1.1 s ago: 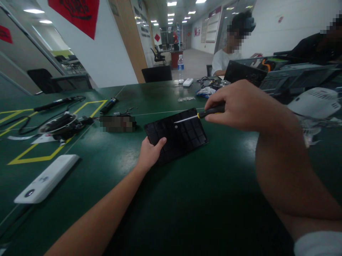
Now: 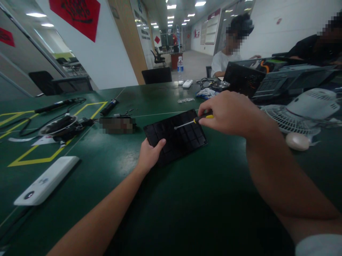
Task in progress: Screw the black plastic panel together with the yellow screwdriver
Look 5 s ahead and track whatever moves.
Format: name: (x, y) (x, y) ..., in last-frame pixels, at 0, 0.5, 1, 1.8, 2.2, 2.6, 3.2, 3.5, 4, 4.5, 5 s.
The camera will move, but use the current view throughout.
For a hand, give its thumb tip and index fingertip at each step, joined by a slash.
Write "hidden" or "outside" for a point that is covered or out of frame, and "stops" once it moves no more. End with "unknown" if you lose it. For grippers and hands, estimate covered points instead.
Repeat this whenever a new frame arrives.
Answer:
right hand: (201, 119)/(202, 117) (209, 125)/(206, 119) (207, 118)/(201, 115) (204, 115)/(197, 116) (201, 118)/(200, 116) (205, 125)/(203, 117) (206, 118)/(200, 114) (204, 118)/(198, 115) (203, 118)/(199, 114) (197, 120)/(203, 120) (206, 116)/(201, 111)

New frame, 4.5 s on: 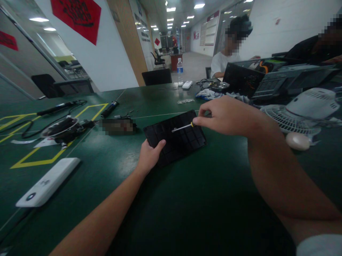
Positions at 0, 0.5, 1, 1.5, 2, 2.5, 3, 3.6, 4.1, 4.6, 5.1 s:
yellow and black screwdriver: (194, 124) (198, 117) (196, 120) (195, 119) (194, 119) (196, 130) (199, 120) (195, 121) (197, 122) (199, 125) (207, 123)
right hand: (196, 121)/(202, 121) (205, 117)/(200, 112) (203, 120)/(196, 117) (202, 119)/(195, 116) (204, 118)/(196, 115) (198, 127)/(205, 124) (208, 119)/(203, 117) (202, 119)/(198, 117) (200, 122)/(201, 119) (201, 124)/(204, 125) (215, 129)/(213, 123)

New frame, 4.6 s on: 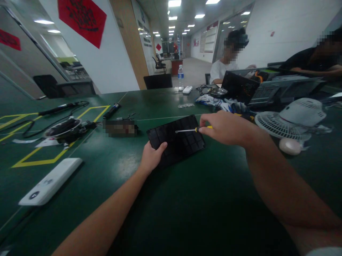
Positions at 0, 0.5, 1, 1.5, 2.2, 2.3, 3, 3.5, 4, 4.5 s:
yellow and black screwdriver: (199, 129) (206, 127) (199, 120) (199, 122) (194, 125) (193, 126) (196, 133) (199, 122) (194, 125) (195, 125)
right hand: (201, 128)/(204, 129) (213, 133)/(212, 128) (207, 122)/(203, 119) (208, 123)/(201, 122) (203, 124)/(196, 124) (203, 124)/(195, 124) (200, 131)/(203, 133) (205, 123)/(199, 125) (202, 127)/(195, 127) (200, 126)/(198, 125)

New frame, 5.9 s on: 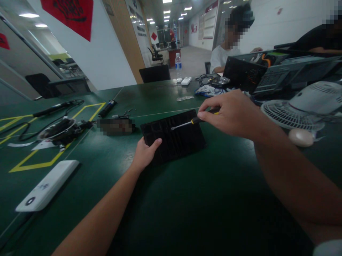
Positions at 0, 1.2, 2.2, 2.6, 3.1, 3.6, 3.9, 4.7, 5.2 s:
yellow and black screwdriver: (196, 121) (195, 121) (196, 124) (196, 105) (199, 118) (197, 120) stops
right hand: (201, 114)/(199, 116) (198, 119)/(198, 118) (199, 122)/(211, 128) (202, 111)/(202, 102) (205, 119)/(201, 116) (203, 121)/(198, 117) stops

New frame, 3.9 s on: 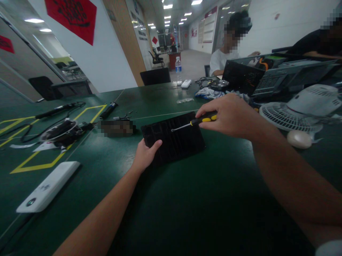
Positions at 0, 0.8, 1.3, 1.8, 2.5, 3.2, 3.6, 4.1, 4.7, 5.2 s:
yellow and black screwdriver: (195, 122) (195, 122) (195, 122) (195, 122) (196, 122) (196, 122) (196, 125) (198, 115) (196, 121) (196, 121)
right hand: (201, 124)/(196, 120) (201, 124)/(198, 120) (201, 124)/(197, 120) (201, 123)/(198, 120) (200, 123)/(198, 120) (200, 123)/(199, 120) (200, 124)/(203, 123) (208, 120)/(205, 114) (203, 123)/(200, 119) (203, 123)/(200, 119)

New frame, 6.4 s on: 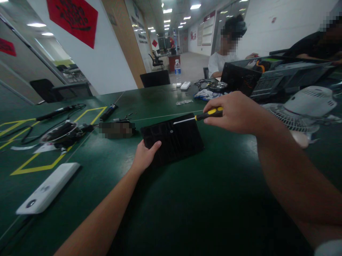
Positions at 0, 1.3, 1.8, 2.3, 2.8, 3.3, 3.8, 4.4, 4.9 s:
yellow and black screwdriver: (199, 117) (193, 122) (194, 130) (197, 118) (197, 120) (194, 122) (193, 122) (195, 127) (198, 118)
right hand: (206, 119)/(204, 116) (201, 123)/(195, 118) (197, 126)/(206, 131) (203, 121)/(203, 117) (202, 121)/(200, 117) (198, 123)/(197, 119) (197, 123)/(196, 119) (198, 123)/(205, 128) (202, 119)/(201, 116)

